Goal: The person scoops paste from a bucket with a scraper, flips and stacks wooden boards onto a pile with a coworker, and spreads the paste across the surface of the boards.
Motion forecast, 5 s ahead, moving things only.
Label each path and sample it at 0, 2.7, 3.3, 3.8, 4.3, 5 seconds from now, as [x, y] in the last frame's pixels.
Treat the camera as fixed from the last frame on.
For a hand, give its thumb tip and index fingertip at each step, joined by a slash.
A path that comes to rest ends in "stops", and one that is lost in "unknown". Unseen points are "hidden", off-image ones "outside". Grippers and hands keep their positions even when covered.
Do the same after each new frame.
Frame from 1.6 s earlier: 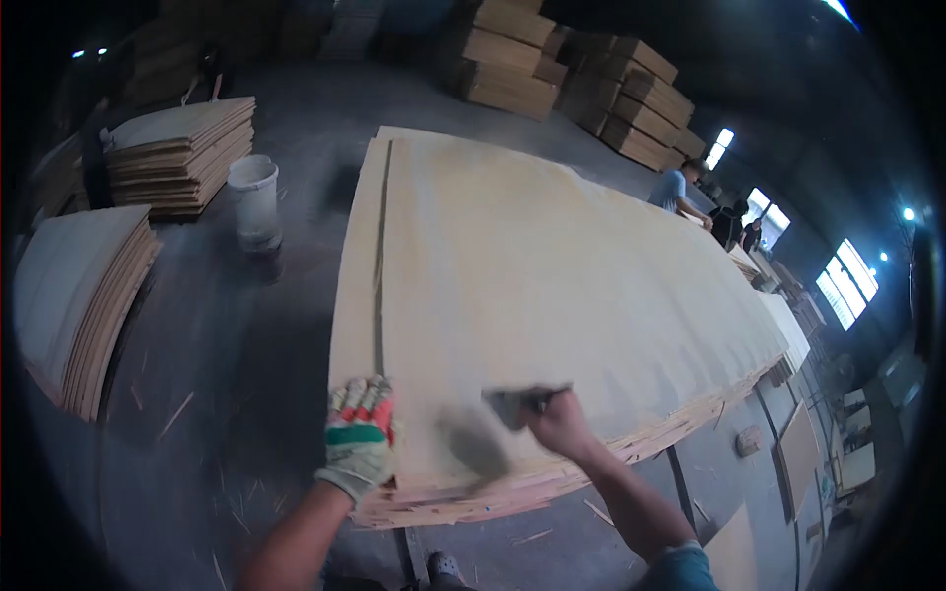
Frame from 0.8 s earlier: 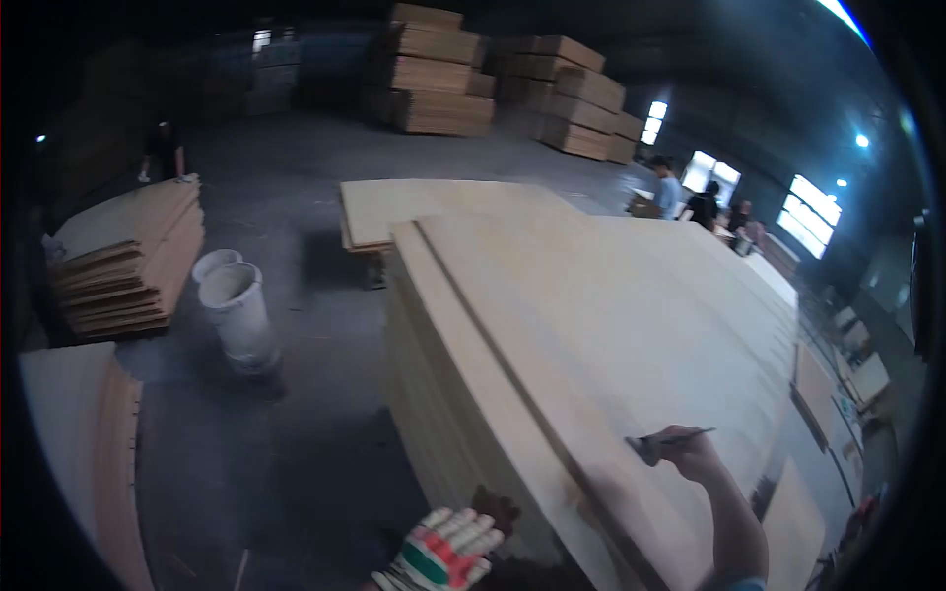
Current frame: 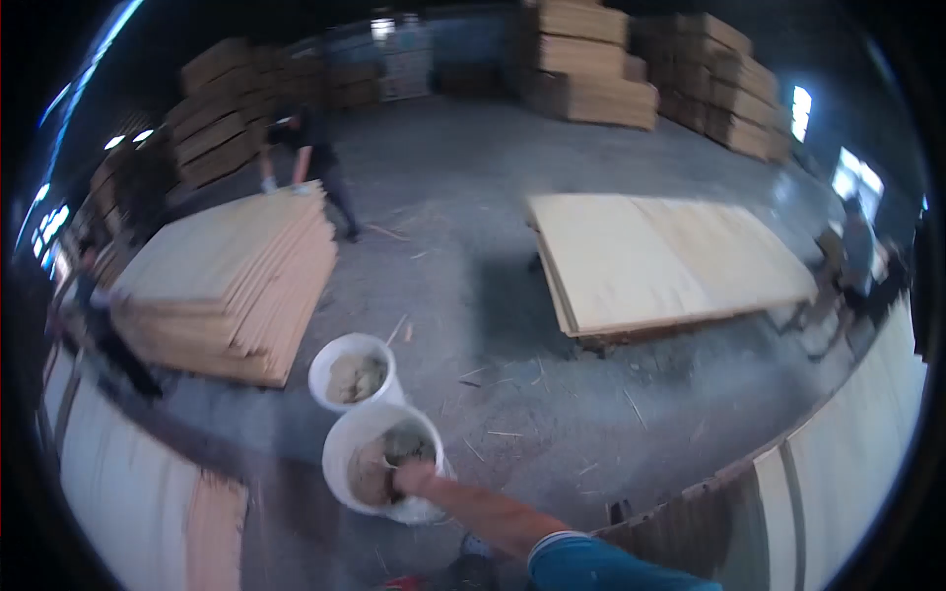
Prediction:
paste scraper: [393, 476] hidden [671, 435] [414, 457] [467, 463] [587, 267]
left hand: [431, 590]/[425, 581] [836, 295]/[849, 301] [807, 411]/[817, 419] [612, 456]/[603, 475] [491, 439]/[488, 447] [539, 230]/[540, 235]
right hand: [398, 486]/[402, 483] [727, 432]/[712, 429] [682, 435]/[669, 431] [413, 455]/[413, 450] [468, 466]/[466, 464] [583, 261]/[601, 274]

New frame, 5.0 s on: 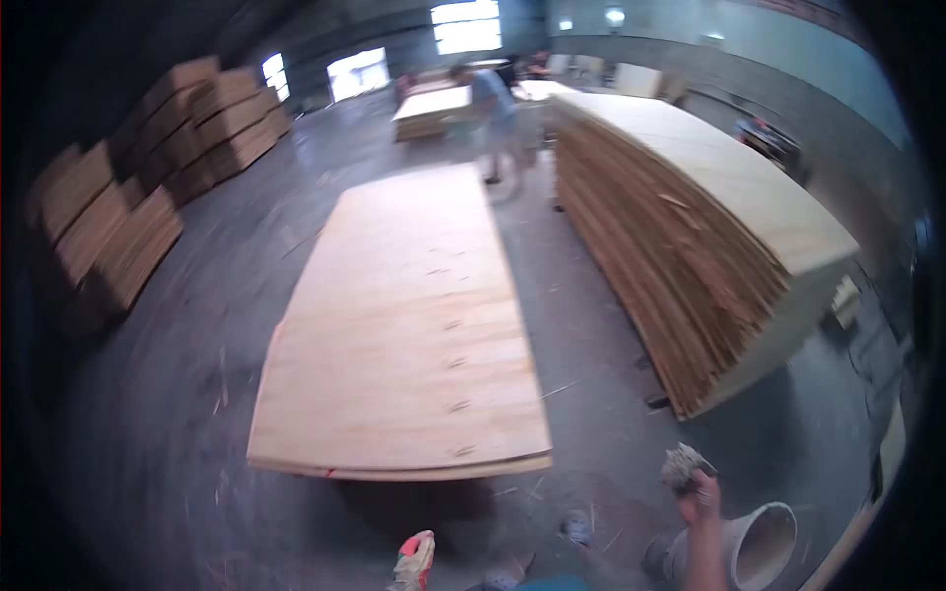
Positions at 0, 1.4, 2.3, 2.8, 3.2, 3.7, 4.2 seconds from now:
paste scraper: [686, 468] hidden [263, 424] [265, 388] [294, 378] [279, 344] [281, 335]

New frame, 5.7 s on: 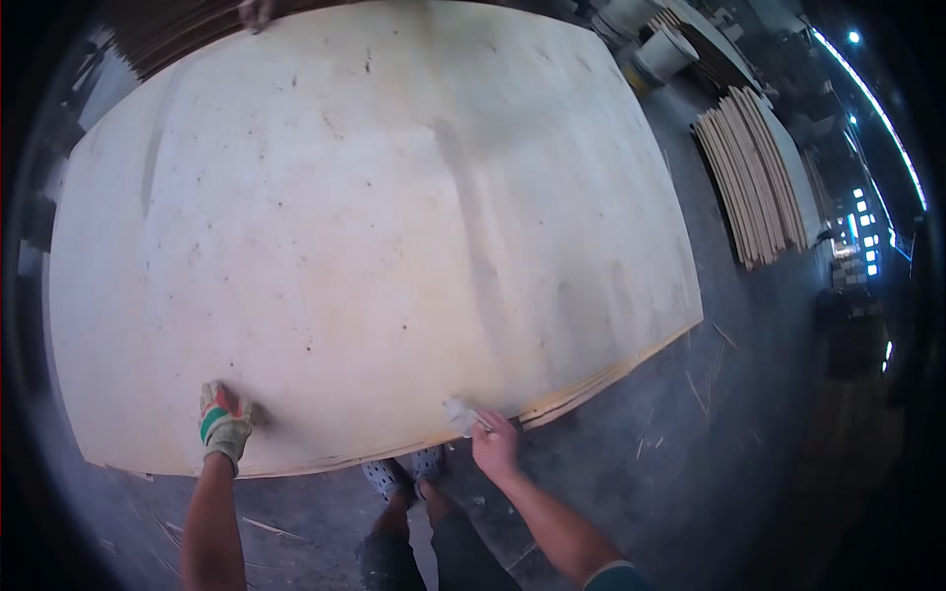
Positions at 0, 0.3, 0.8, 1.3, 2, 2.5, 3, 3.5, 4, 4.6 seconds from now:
paste scraper: [466, 417] [467, 311] [330, 417] [274, 415] [235, 421] [133, 291] [133, 302] [153, 466] [107, 386] [80, 406]
left hand: [246, 406]/[216, 380] [248, 429]/[212, 399] [207, 426]/[201, 405] [151, 440]/[132, 413] [133, 439]/[123, 411] [86, 365]/[71, 347] [81, 362]/[68, 346] [85, 365]/[71, 348] [68, 443]/[66, 434] [91, 501]/[96, 502]
right hand: [481, 424]/[482, 415] [470, 318]/[471, 328] [341, 418]/[339, 421] [289, 427]/[272, 408] [246, 438]/[233, 418] [131, 305]/[136, 306] [138, 306]/[131, 297] [157, 479]/[153, 464] [109, 395]/[108, 391] [78, 412]/[82, 409]

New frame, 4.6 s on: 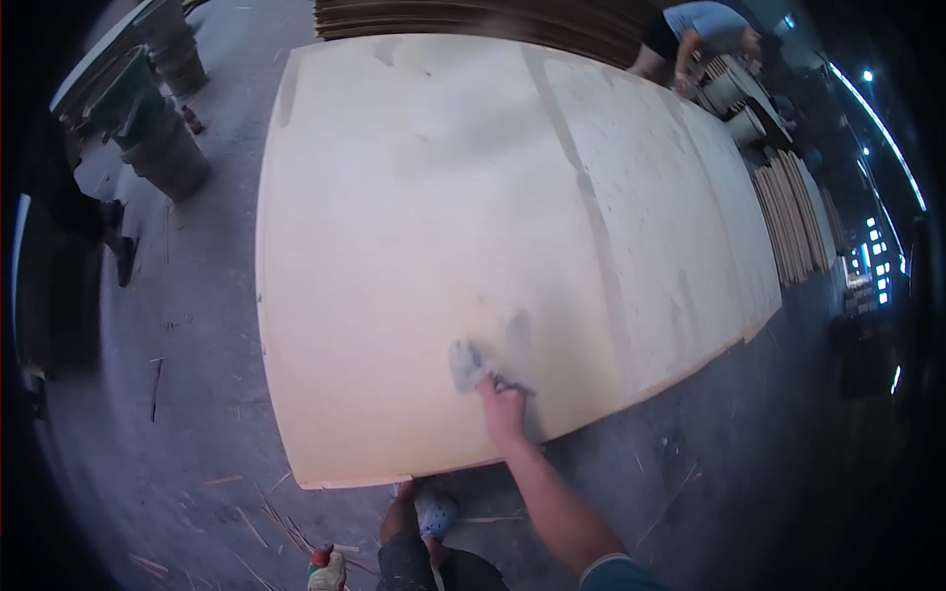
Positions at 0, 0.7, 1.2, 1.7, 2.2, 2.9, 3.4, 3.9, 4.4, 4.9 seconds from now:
paste scraper: [479, 372] [446, 472] [309, 460] [306, 470] [279, 401] [265, 320] [275, 102] [241, 79] [264, 30] outside
left hand: [337, 554]/[333, 550] [302, 577]/[303, 574] [193, 540]/[193, 536] [146, 332]/[153, 325] [325, 134]/[343, 129] [393, 120]/[431, 106] [394, 119]/[427, 114] outside/[339, 2] unknown
right hand: [481, 381]/[479, 377] [455, 480]/[448, 465] [316, 470]/[316, 466] [304, 491]/[314, 486] [266, 406]/[279, 409] [257, 317]/[263, 323] [264, 107]/[275, 113] [237, 77]/[240, 81] unknown

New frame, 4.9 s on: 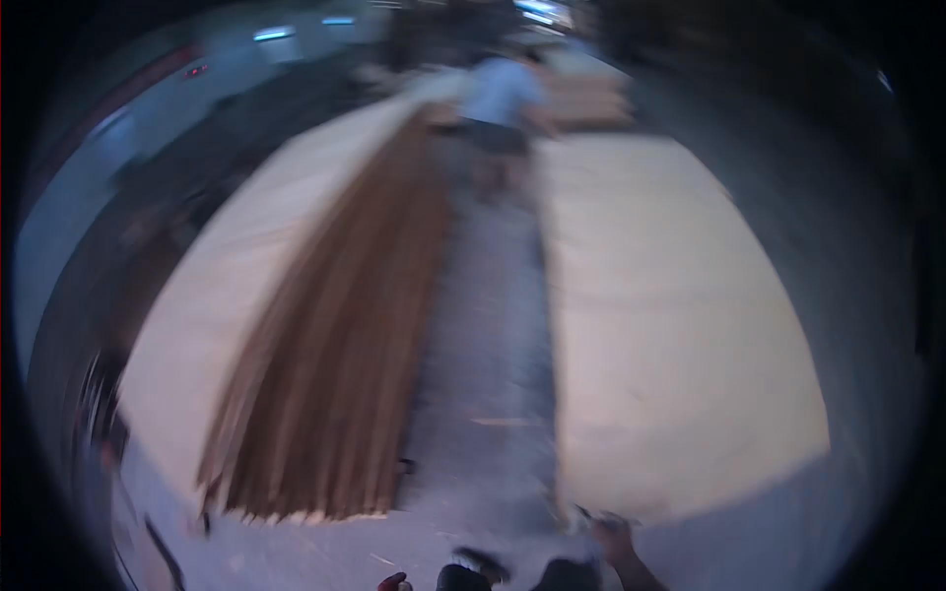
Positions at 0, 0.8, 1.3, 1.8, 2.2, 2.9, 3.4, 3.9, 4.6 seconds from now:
paste scraper: [594, 520] [121, 416] [112, 390] [107, 376] [108, 365] [123, 358] [129, 329] [140, 315] [191, 278]
left hand: [405, 586]/[401, 579] [180, 550]/[182, 545] unknown
right hand: [591, 525]/[591, 517] [122, 418]/[121, 416] unknown

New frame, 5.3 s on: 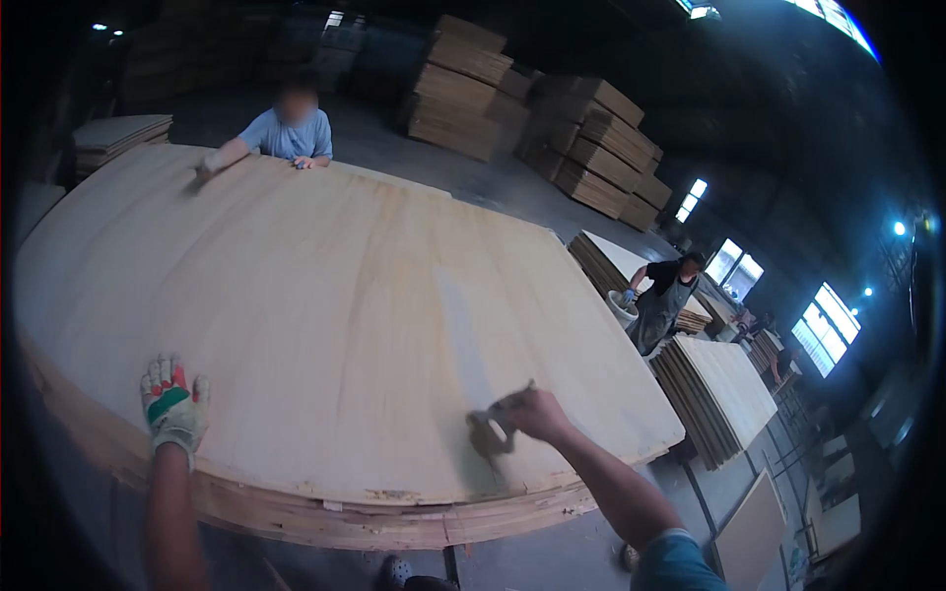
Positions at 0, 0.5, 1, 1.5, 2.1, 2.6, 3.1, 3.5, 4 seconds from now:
paste scraper: [506, 412] [473, 490] [331, 413] [218, 396] [161, 356] [93, 390] [102, 384] [77, 332] [110, 167]
left hand: [198, 383]/[172, 362] [191, 388]/[167, 363] [107, 363]/[100, 344] [54, 318]/[49, 300] [53, 314]/[48, 295] [51, 305]/[48, 286] [36, 290]/[35, 272] [33, 288]/[31, 270] unknown
right hand: [503, 412]/[500, 409] [497, 498]/[484, 489] [345, 425]/[340, 413] [211, 400]/[218, 397] [155, 358]/[161, 356] [98, 399]/[99, 390] [103, 387]/[105, 382] [79, 336]/[80, 329] [107, 168]/[112, 171]

